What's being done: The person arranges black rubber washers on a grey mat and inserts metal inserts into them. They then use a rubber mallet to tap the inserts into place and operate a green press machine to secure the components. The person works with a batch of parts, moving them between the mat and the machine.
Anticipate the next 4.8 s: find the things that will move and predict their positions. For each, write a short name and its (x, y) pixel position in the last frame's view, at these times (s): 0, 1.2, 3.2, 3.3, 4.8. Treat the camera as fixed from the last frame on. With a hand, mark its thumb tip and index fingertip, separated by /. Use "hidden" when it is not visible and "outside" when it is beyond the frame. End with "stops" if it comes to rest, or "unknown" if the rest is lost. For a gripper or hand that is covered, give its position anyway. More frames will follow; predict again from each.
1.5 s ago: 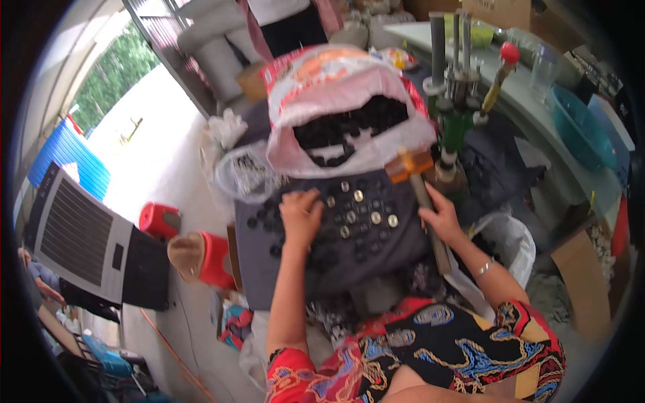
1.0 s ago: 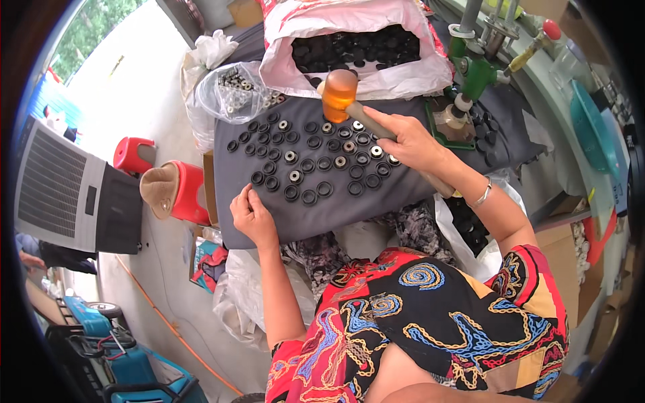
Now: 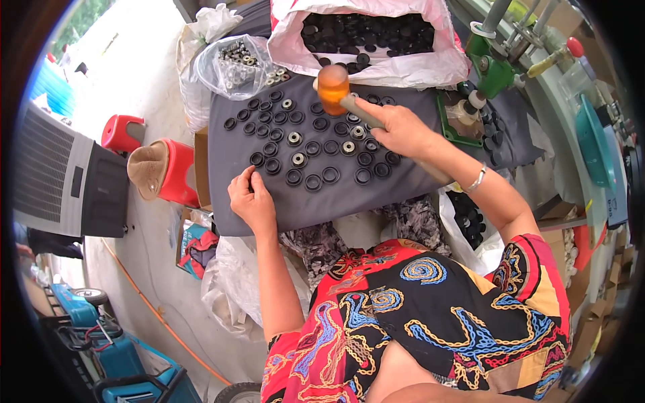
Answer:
mallet with orange head: (367, 116) (324, 102) (340, 140) (348, 132) (403, 128)
right hand: (379, 131)/(360, 99) (335, 117)/(312, 83) (359, 167)/(336, 125) (365, 159)/(345, 112) (406, 144)/(395, 109)

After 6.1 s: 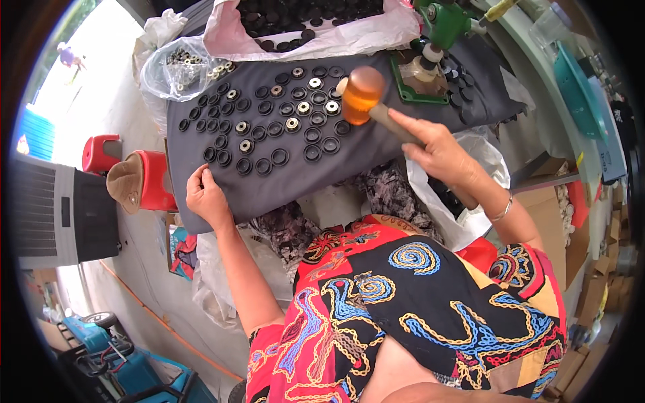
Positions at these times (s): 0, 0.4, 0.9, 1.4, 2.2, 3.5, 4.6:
mallet with orange head: (397, 126) (402, 125) (273, 143) (474, 120) (491, 96) (503, 99) (503, 99)
press lever with red knob: (502, 8) (502, 8) (502, 8) (502, 8) (502, 8) (505, 32) (516, 17)
black washer with metal insert: (356, 117) (356, 117) (356, 117) (356, 117) (356, 117) (353, 121) (415, 67)
left hand: (204, 170)/(205, 165) (205, 169)/(206, 164) (207, 167)/(208, 164) (236, 159)/(235, 151) (337, 135)/(335, 123) (348, 125)/(348, 110) (411, 77)/(403, 42)
right hand: (412, 150)/(393, 113) (411, 142)/(397, 105) (295, 158)/(261, 133) (464, 135)/(469, 106) (486, 90)/(487, 84) (510, 31)/(507, 21) unknown

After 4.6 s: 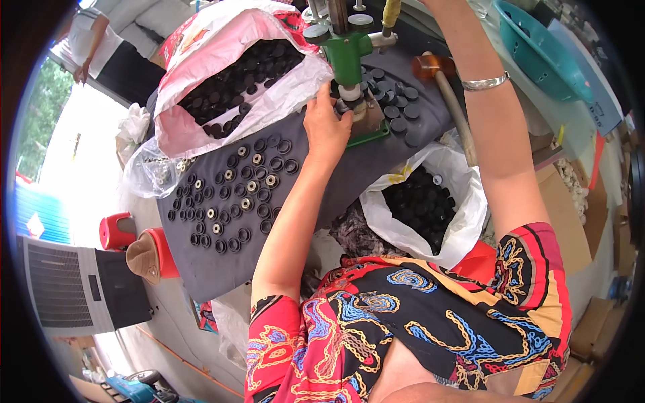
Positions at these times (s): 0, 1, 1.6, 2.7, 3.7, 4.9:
press lever with red knob: (392, 10) (394, 81) (388, 26) hidden (401, 11) (400, 37)
black washer with metal insert: (272, 181) (272, 181) (272, 181) (272, 179) hidden (348, 107)
left hand: (348, 115)/(328, 82) (261, 193)/(261, 182) (298, 173)/(302, 163) (274, 184)/(271, 170) (302, 185)/(299, 172) (353, 110)/(336, 87)
right hand: outside (465, 49)/(451, 54) outside outside outside outside/(444, 4)

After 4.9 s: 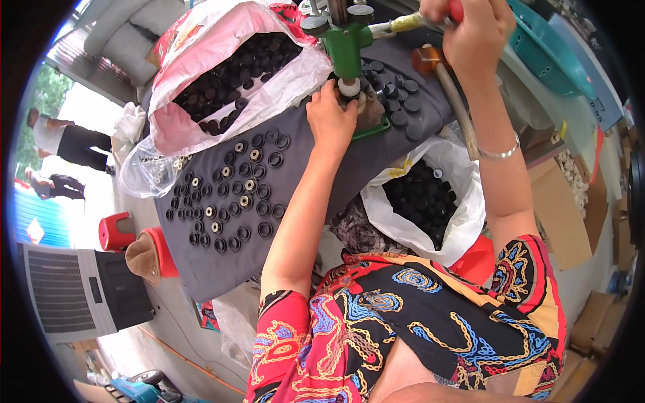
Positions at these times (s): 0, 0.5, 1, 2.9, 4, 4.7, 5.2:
press lever with red knob: (413, 21) (419, 64) (408, 9) (409, 4) (416, 6) (401, 5) (407, 14)
black washer with metal insert: (246, 201) (246, 201) (246, 201) hidden (250, 197) (334, 109) (346, 99)
left hand: (353, 103)/(335, 80) (305, 153)/(303, 135) (300, 168)/(300, 165) (256, 200)/(249, 192) (263, 199)/(258, 194) (341, 118)/(319, 86) (356, 102)/(326, 73)
right hand: outside (464, 87)/(457, 97) outside outside outside outside outside

